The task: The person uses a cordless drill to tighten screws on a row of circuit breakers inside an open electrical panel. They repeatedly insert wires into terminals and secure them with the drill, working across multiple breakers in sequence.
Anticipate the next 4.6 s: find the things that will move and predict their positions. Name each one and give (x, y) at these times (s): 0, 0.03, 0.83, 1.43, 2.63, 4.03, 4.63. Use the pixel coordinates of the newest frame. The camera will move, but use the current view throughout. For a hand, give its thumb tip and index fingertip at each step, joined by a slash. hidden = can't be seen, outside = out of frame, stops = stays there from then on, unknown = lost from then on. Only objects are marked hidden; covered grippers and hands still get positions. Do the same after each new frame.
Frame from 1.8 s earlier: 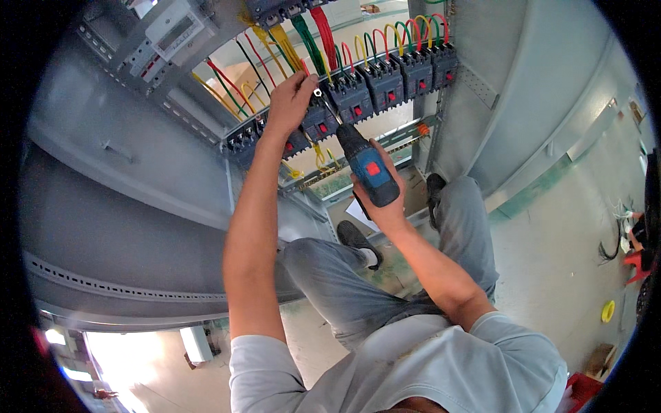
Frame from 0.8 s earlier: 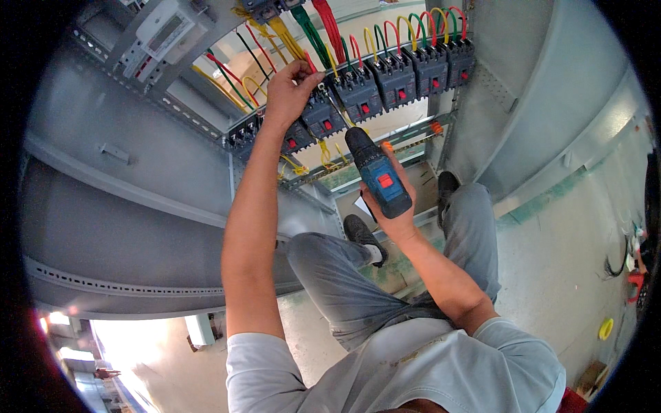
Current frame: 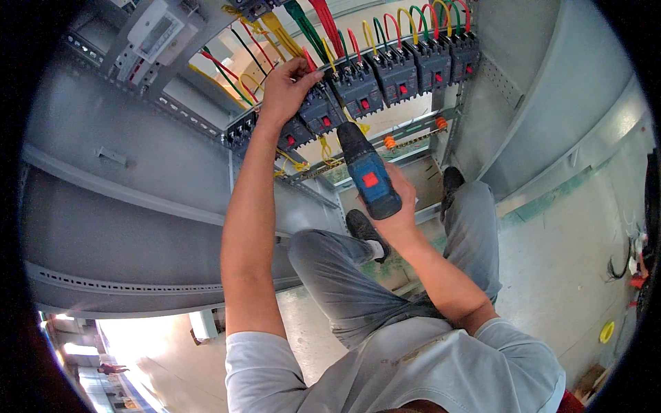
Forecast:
blue and black cordless drill: (368, 173) (364, 173) (361, 169) (357, 163) (380, 173) (355, 164) (358, 170)
green wire with ring lug: hidden hidden hidden hidden (294, 51) (289, 82) (296, 59)
left hand: (320, 74)/(310, 75) (320, 75)/(311, 74) (322, 72)/(316, 70) (318, 68)/(307, 68) (280, 39)/(275, 30) (284, 72)/(294, 80) (314, 68)/(302, 73)
right hand: (363, 187)/(373, 156) (362, 187)/(371, 158) (351, 183)/(363, 159) (351, 181)/(360, 153) (362, 194)/(372, 171) (342, 182)/(360, 140) (345, 188)/(362, 146)

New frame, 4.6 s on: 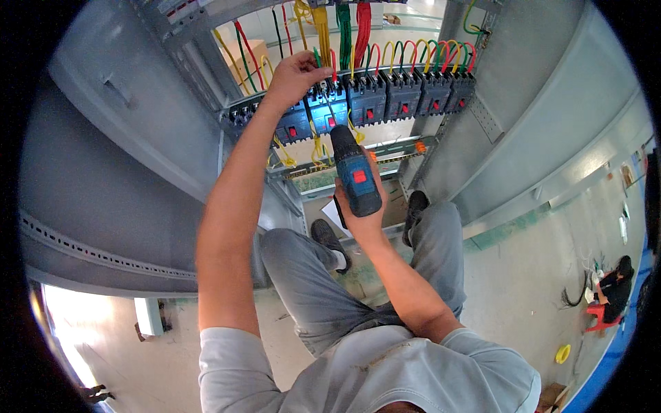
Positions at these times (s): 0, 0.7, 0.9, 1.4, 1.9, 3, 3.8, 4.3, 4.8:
left hand: (333, 70)/(318, 73) (331, 76)/(324, 72) (323, 76)/(325, 73) (328, 77)/(324, 69) (327, 80)/(323, 71) (329, 84)/(322, 75) (326, 78)/(321, 72) (312, 58)/(310, 54) (321, 65)/(318, 57)
right hand: (339, 187)/(365, 150) (342, 185)/(367, 152) (340, 188)/(366, 152) (341, 191)/(368, 153) (342, 192)/(369, 154) (343, 192)/(353, 172) (339, 186)/(350, 162) (339, 184)/(352, 159) (341, 182)/(353, 157)

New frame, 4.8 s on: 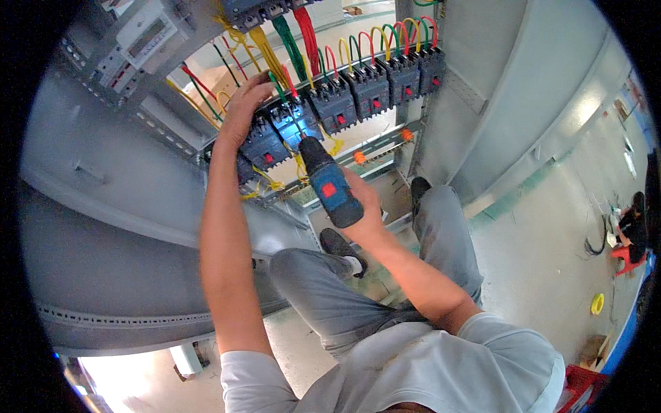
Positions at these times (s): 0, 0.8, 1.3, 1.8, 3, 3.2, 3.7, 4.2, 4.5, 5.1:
yellow wire with ring lug: (253, 57) (253, 57) (259, 67) (260, 71) (241, 58) (239, 68) (262, 92) (262, 85) (262, 88) (264, 81)
left hand: (278, 83)/(276, 75) (271, 80)/(274, 80) (271, 104)/(275, 98) (264, 110)/(274, 103) (229, 45)/(251, 52) (233, 60)/(252, 69) (254, 78)/(267, 91) (277, 87)/(269, 93) (272, 89)/(269, 91) (282, 88)/(282, 89)
right hand: (327, 197)/(332, 169) (334, 204)/(343, 173) (317, 199)/(328, 169) (314, 204)/(329, 156) (321, 209)/(335, 166) stops

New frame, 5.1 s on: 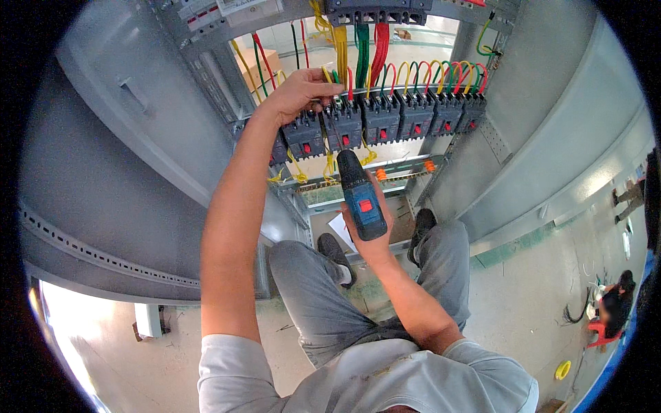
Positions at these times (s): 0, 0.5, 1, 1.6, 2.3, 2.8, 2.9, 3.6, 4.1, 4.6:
blue and black cordless drill: (362, 197) (363, 198) (361, 200) (358, 197) (359, 190) (344, 187) (347, 184) (399, 228) (422, 231) (419, 235)
yellow wire with ring lug: (327, 75) (326, 77) (325, 79) (327, 83) (329, 81) (325, 84) (330, 84) (321, 90) (326, 83) (324, 83)
left hand: (342, 88)/(340, 88) (335, 93)/(330, 82) (333, 94)/(327, 85) (333, 99)/(329, 91) (337, 97)/(330, 91) (334, 100)/(325, 95) (331, 98)/(322, 89) (320, 84)/(316, 74) (331, 87)/(326, 67) (327, 84)/(323, 69)
right hand: (347, 211)/(371, 174) (348, 210)/(373, 173) (345, 213)/(370, 177) (346, 209)/(370, 173) (345, 203)/(355, 189) (337, 203)/(349, 184) (336, 200)/(349, 177) (390, 241)/(404, 222) (408, 243)/(417, 235) (406, 245)/(413, 239)

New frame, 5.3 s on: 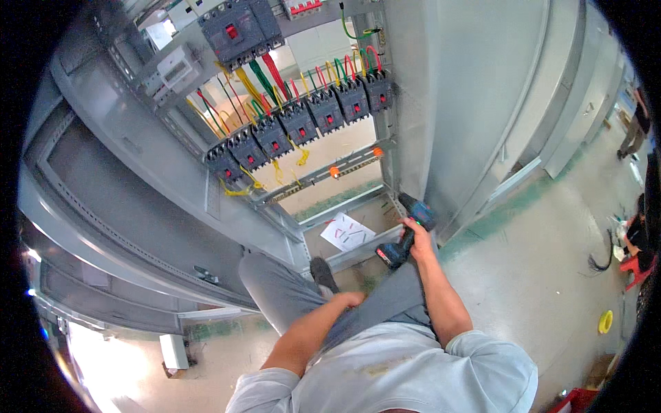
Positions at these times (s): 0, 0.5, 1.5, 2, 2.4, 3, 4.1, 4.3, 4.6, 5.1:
blue and black cordless drill: (413, 222) (406, 220) (357, 237) (345, 241) (342, 241) (342, 243) (339, 244) (338, 246) (338, 246) (312, 222)
red wire with ring lug: (234, 95) (234, 95) (234, 95) (232, 83) (230, 103) (233, 107) (236, 107) stops
left hand: (370, 301)/(368, 299) (376, 323)/(375, 324) (259, 160)/(266, 158) (240, 93)/(235, 82) (224, 81)/(233, 98) (233, 96)/(240, 107) (245, 111)/(249, 112) (247, 115)/(250, 112) (251, 123)/(250, 115) (246, 113)/(249, 115)
right hand: (406, 217)/(406, 216) (401, 219)/(401, 218) (346, 242)/(348, 237) (332, 253)/(335, 247) (329, 253)/(333, 247) (329, 256)/(333, 248) (327, 257)/(330, 251) (326, 257)/(328, 251) (326, 258)/(329, 252) (299, 239)/(304, 224)

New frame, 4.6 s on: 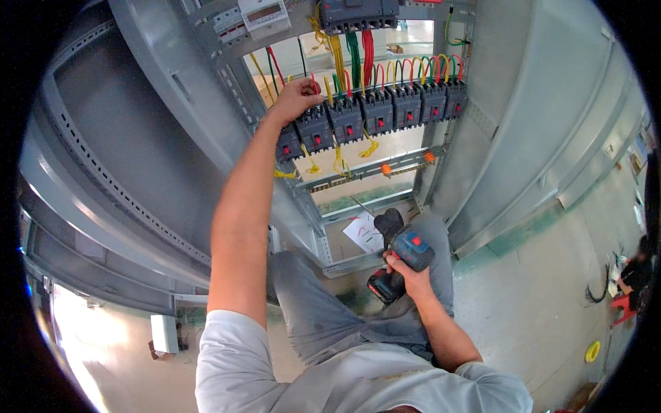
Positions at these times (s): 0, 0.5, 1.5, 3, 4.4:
blue and black cordless drill: (405, 248) (386, 220) (344, 168) (342, 177) (347, 179)
left hand: (323, 99)/(322, 90) (320, 87)/(322, 90) (320, 91)/(319, 91) (315, 92)/(310, 94) (316, 100)/(312, 100)
right hand: (391, 259)/(393, 253) (370, 236)/(376, 220) (332, 179)/(354, 146) (337, 188)/(357, 155) (341, 191)/(360, 156)

